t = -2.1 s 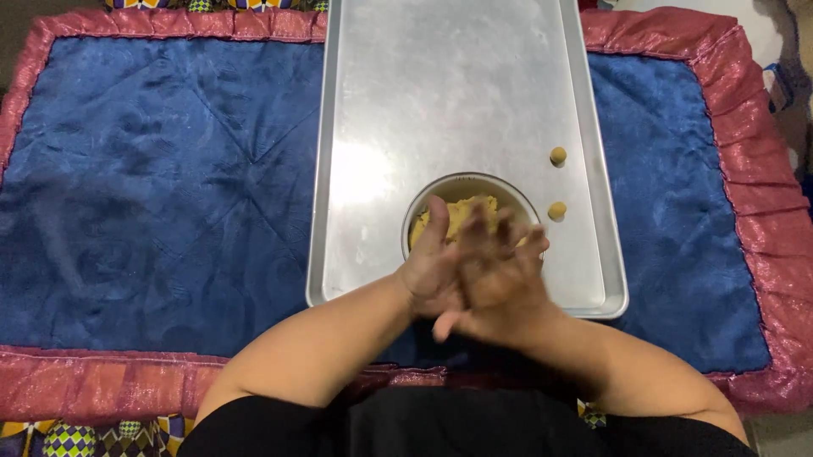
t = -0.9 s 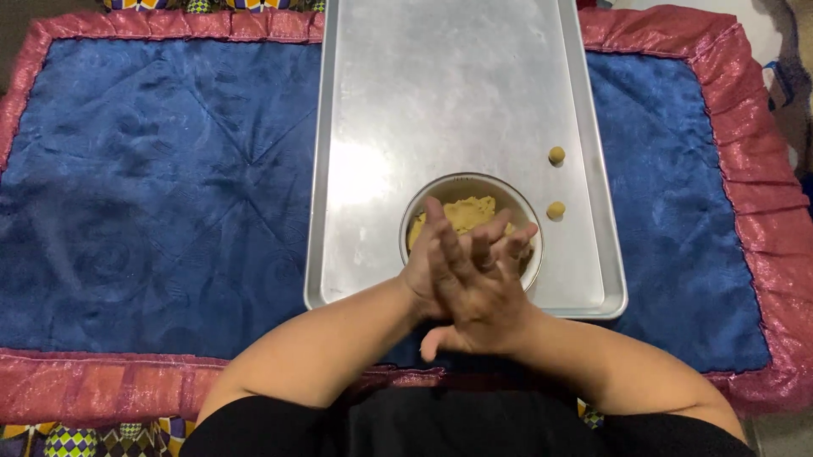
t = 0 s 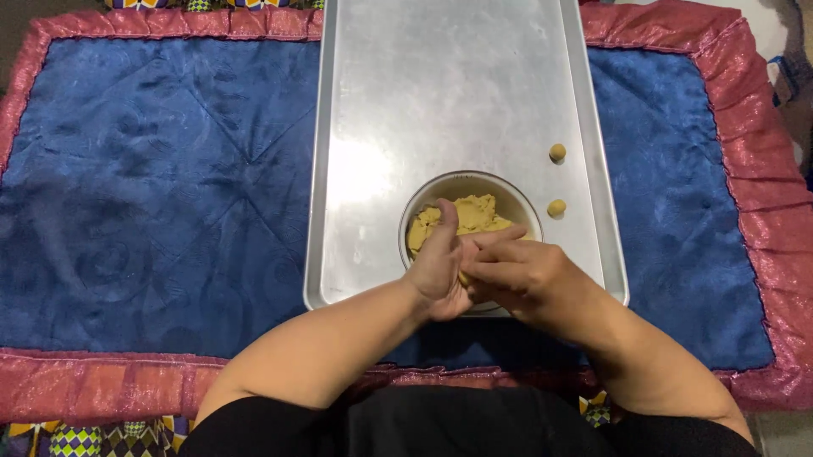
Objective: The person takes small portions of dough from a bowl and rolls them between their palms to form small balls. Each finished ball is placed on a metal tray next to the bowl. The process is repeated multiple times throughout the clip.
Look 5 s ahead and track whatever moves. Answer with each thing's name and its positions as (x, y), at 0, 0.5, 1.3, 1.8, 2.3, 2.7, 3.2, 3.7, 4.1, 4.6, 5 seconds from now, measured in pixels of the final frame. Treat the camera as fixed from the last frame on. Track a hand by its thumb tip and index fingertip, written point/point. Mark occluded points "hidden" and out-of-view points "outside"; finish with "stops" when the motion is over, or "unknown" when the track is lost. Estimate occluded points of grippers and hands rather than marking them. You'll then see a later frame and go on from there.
left hand: (428, 195)/(524, 227) (451, 206)/(510, 243) (468, 245)/(521, 249) (427, 286)/(496, 205) (430, 199)/(514, 221) (436, 200)/(533, 237) (430, 202)/(538, 232) (452, 215)/(551, 270) (478, 212)/(565, 268) (455, 214)/(556, 262) (448, 208)/(556, 233)
right hand: (470, 290)/(463, 273) (498, 236)/(487, 208) (436, 307)/(499, 190) (417, 353)/(448, 237) (413, 363)/(429, 258) (421, 356)/(434, 261) (422, 358)/(451, 252) (450, 352)/(476, 252) (450, 384)/(467, 286) (463, 370)/(495, 257) (466, 364)/(499, 256)

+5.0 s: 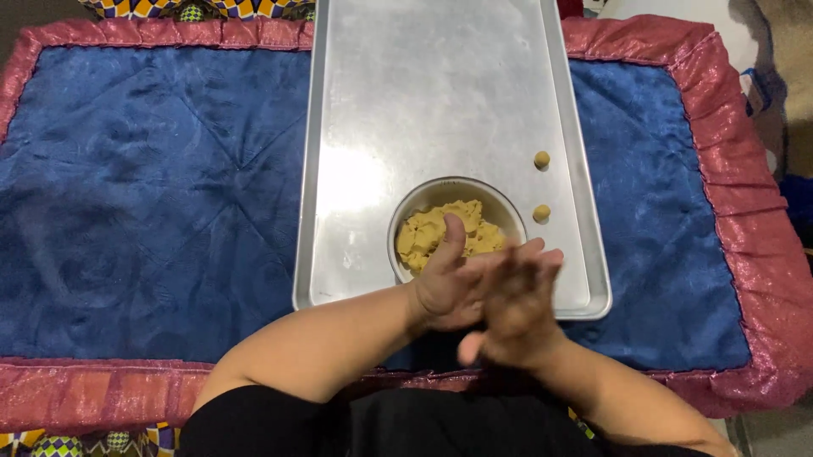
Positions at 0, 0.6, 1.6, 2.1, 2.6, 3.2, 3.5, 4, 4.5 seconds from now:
small yellow dough ball: hidden (492, 299) hidden hidden hidden (487, 239) (505, 223) (527, 204) (543, 190)
left hand: (441, 207)/(547, 232) (460, 222)/(538, 266) (445, 206)/(535, 244) (413, 175)/(512, 203) (421, 171)/(509, 196) (405, 171)/(517, 193) (409, 165)/(500, 188) (423, 172)/(480, 179) (423, 146)/(427, 148)
right hand: (459, 363)/(492, 255) (455, 341)/(511, 228) (435, 366)/(452, 264) (427, 342)/(446, 231) (417, 321)/(426, 230) (459, 230)/(502, 158) (443, 247)/(467, 173) (487, 243)/(473, 230) (535, 206)/(552, 190)

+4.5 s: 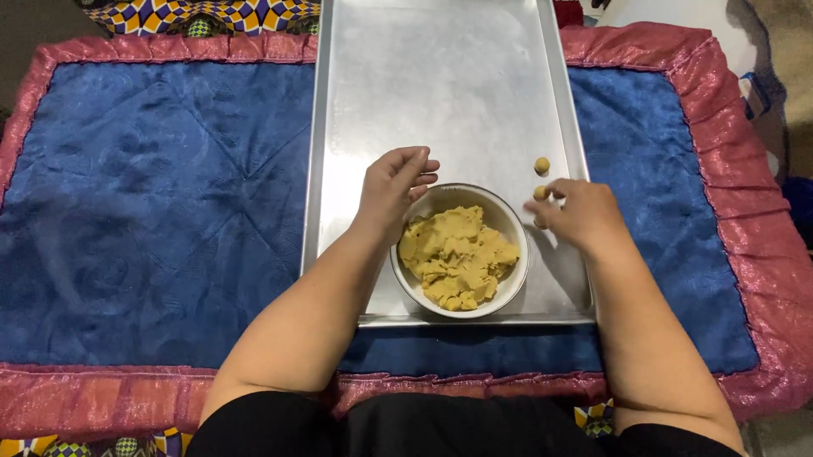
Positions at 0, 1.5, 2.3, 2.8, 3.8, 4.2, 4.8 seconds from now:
small yellow dough ball: hidden hidden (473, 205) (447, 235) hidden hidden hidden
left hand: (421, 151)/(426, 153) (370, 176)/(367, 182) (395, 237)/(381, 208) (431, 168)/(493, 183) (409, 179)/(480, 173) (439, 185)/(515, 197) (431, 187)/(518, 230)
right hand: (535, 209)/(552, 193) (435, 240)/(443, 211) (481, 218)/(463, 201) (455, 235)/(450, 227) (422, 300)/(438, 187) (406, 321)/(425, 216) (445, 244)/(500, 164)

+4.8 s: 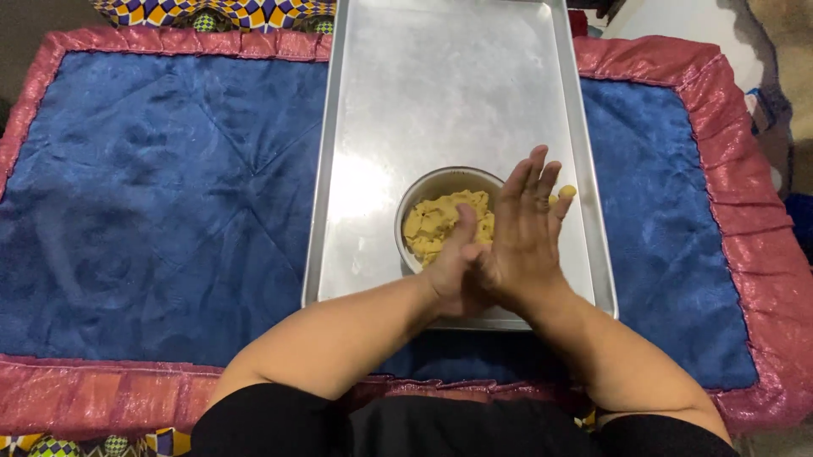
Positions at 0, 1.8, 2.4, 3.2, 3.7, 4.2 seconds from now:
left hand: (442, 188)/(527, 235) (428, 215)/(507, 250) (426, 214)/(505, 242) (420, 210)/(511, 253) (420, 205)/(488, 248) (426, 202)/(495, 203)
right hand: (453, 245)/(512, 169) (410, 378)/(420, 280) (428, 298)/(477, 208) (441, 273)/(479, 199) (424, 309)/(466, 206) (409, 324)/(426, 241)

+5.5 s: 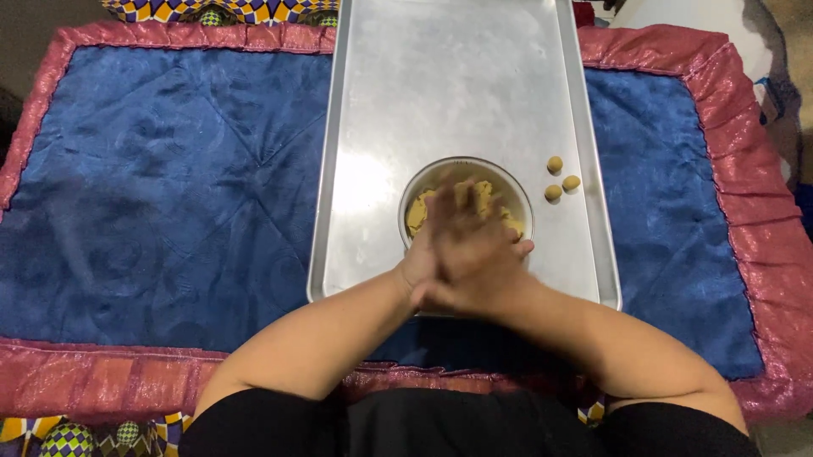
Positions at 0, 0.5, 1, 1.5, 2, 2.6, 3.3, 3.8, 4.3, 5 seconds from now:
left hand: (428, 181)/(512, 215) (413, 187)/(503, 217) (417, 192)/(506, 224) (414, 196)/(491, 228) (413, 209)/(503, 256) (423, 193)/(509, 207) (414, 202)/(505, 243) (407, 210)/(510, 239) (419, 186)/(518, 227) (410, 198)/(506, 235)
right hand: (411, 295)/(439, 199) (415, 331)/(424, 237) (413, 339)/(423, 243) (430, 315)/(455, 212) (440, 284)/(484, 185) (413, 326)/(434, 218) (445, 285)/(481, 180) (431, 281)/(466, 184) (413, 312)/(445, 211) (441, 287)/(467, 188)

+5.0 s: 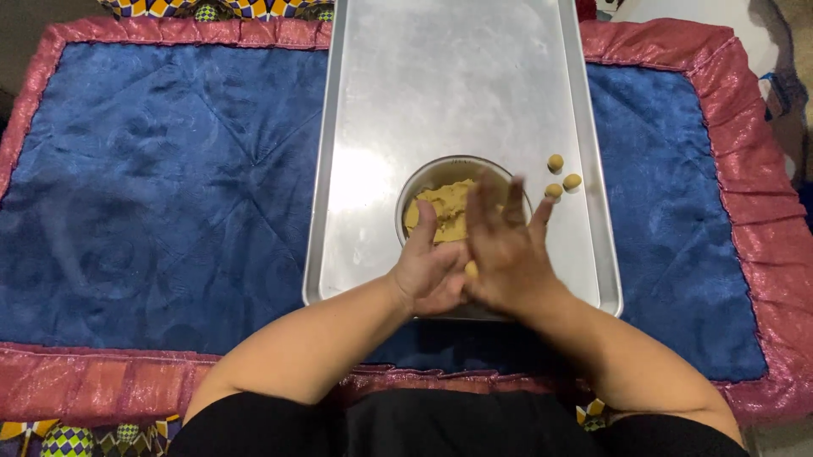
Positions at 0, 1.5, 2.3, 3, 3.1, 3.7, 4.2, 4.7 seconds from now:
small yellow dough ball: (471, 269) hidden (469, 275) (476, 275) (476, 275) (467, 271) (459, 268) (476, 248)
left hand: (408, 200)/(505, 236) (450, 214)/(513, 224) (427, 203)/(516, 249) (407, 192)/(504, 232) (419, 205)/(516, 249) (427, 207)/(509, 239) (400, 196)/(500, 221) (410, 197)/(487, 204)
right hand: (440, 290)/(465, 189) (410, 350)/(428, 245) (438, 297)/(485, 186) (429, 332)/(448, 221) (443, 298)/(480, 191) (427, 307)/(468, 192) (467, 284)/(469, 234) (492, 264)/(479, 241)

